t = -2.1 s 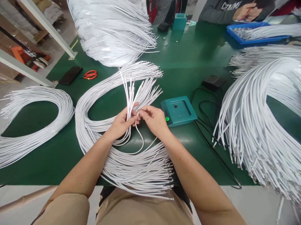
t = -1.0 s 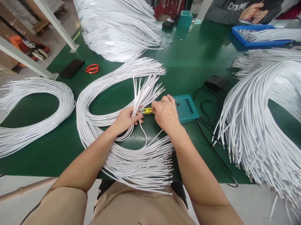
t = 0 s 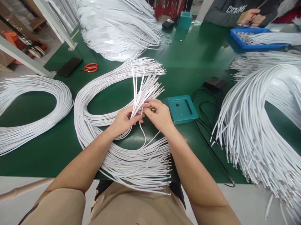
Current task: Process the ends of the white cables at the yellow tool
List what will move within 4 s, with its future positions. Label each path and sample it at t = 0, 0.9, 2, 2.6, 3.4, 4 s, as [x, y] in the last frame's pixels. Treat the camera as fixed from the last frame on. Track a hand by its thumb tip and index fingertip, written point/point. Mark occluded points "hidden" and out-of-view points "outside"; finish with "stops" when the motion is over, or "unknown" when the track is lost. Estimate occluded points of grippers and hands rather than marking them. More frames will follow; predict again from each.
white cable: [144, 137] [144, 137] [145, 138] [146, 138] [161, 131] hidden
white cable: hidden hidden hidden hidden [137, 114] [135, 127]
left hand: [144, 116]/[144, 112] [143, 114]/[142, 104] [143, 117]/[142, 108] [142, 118]/[141, 110] [140, 114]/[137, 109] [141, 118]/[140, 112]
right hand: [145, 109]/[143, 110] [147, 106]/[146, 106] [157, 110]/[153, 111] [164, 102]/[166, 94] [126, 137]/[129, 138] [143, 107]/[144, 111]

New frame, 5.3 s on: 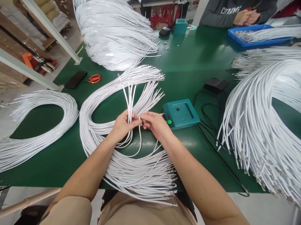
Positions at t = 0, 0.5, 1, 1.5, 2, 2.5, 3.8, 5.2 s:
left hand: [141, 122]/[133, 118] [144, 124]/[135, 120] [141, 122]/[134, 117] [140, 121]/[133, 116] [141, 122]/[143, 114] [142, 122]/[142, 115] [141, 122]/[139, 114] [136, 117]/[133, 115]
right hand: [140, 115]/[141, 118] [139, 111]/[145, 121] [140, 112]/[141, 117] [144, 115]/[144, 119] [143, 117]/[142, 120] [156, 116]/[151, 115] [163, 106]/[165, 98] [135, 122]/[139, 130]

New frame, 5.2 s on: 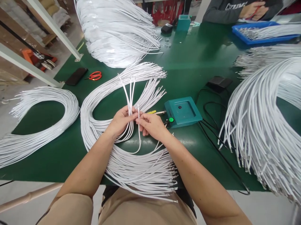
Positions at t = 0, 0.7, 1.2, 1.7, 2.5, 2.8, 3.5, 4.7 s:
small bunch of white cables: [130, 109] [131, 110] [131, 111] [134, 112] [134, 112] [134, 112] [135, 112] [137, 113]
left hand: [138, 114]/[135, 112] [143, 119]/[136, 114] [143, 119]/[136, 113] [146, 121]/[137, 118] [143, 119]/[143, 107] [142, 117]/[143, 110] [144, 119]/[142, 111] [145, 122]/[143, 114]
right hand: [137, 120]/[141, 127] [149, 106]/[147, 113] [142, 112]/[144, 115] [142, 108]/[144, 117] [143, 112]/[141, 114] [146, 111]/[145, 115] [157, 113]/[153, 113] [166, 104]/[168, 96]

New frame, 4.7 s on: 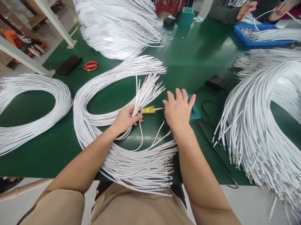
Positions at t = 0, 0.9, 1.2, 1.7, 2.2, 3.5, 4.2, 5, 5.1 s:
small bunch of white cables: [135, 108] [132, 106] [134, 106] [127, 104] [130, 106] [132, 106] [132, 106] [135, 108] [135, 107]
white cable: [142, 137] [162, 129] hidden hidden hidden hidden hidden hidden hidden
white cable: hidden hidden [135, 129] [137, 135] [139, 136] [140, 137] [137, 138] [140, 138] [141, 137]
left hand: [143, 117]/[142, 109] [137, 107]/[139, 108] [141, 116]/[138, 112] [138, 110]/[129, 107] [142, 114]/[135, 111] [142, 112]/[142, 102] [140, 112]/[141, 105] [143, 116]/[143, 107] [143, 117]/[143, 106]
right hand: [166, 100]/[168, 92] [131, 143]/[136, 145] [142, 108]/[145, 115] [142, 108]/[141, 113] [142, 106]/[142, 111] [141, 107]/[139, 109] [144, 109]/[144, 110] [150, 107]/[146, 106] [141, 109]/[143, 107]

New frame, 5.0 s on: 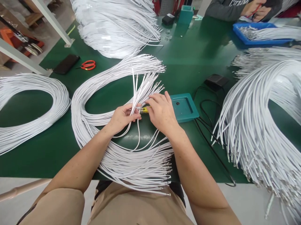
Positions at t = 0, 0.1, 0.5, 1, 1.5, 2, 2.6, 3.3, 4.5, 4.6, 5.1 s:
small bunch of white cables: [134, 107] [134, 107] [133, 106] [133, 107] [136, 108] [130, 106] [130, 104] [126, 104] [132, 107] [131, 106] [129, 106]
white cable: [139, 137] [140, 137] [139, 137] [139, 137] [140, 137] [138, 137] [158, 128] hidden hidden hidden hidden
left hand: [142, 116]/[141, 106] [142, 116]/[142, 106] [141, 115]/[142, 105] [141, 114]/[140, 106] [143, 116]/[142, 107] [140, 113]/[138, 105] [135, 105]/[137, 105] [136, 108]/[129, 107] [143, 117]/[134, 113] [142, 117]/[133, 113] [140, 114]/[136, 107]
right hand: [148, 106]/[145, 105] [140, 108]/[142, 106] [145, 107]/[143, 110] [156, 108]/[151, 110] [156, 106]/[152, 108] [156, 100]/[156, 95] [129, 144]/[135, 144] [135, 115]/[136, 121] [140, 102]/[141, 112] [140, 102]/[140, 111] [139, 104]/[139, 106]

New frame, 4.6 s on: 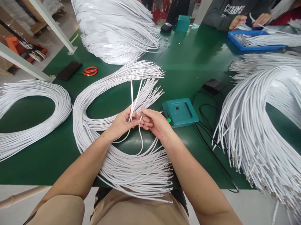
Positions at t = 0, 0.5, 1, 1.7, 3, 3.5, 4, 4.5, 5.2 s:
white cable: [142, 141] [141, 142] [139, 142] [140, 142] [161, 132] hidden hidden hidden hidden
left hand: [142, 122]/[133, 118] [140, 119]/[136, 112] [139, 118]/[140, 108] [143, 121]/[141, 113] [134, 110]/[136, 111] [135, 113]/[132, 111] [141, 122]/[131, 115] [141, 123]/[132, 116] [144, 122]/[133, 117]
right hand: [141, 107]/[140, 116] [139, 110]/[139, 112] [144, 113]/[142, 113] [156, 112]/[151, 114] [132, 143]/[136, 144] [132, 123]/[134, 130] [136, 115]/[138, 116] [137, 114]/[139, 118] [140, 107]/[138, 112]

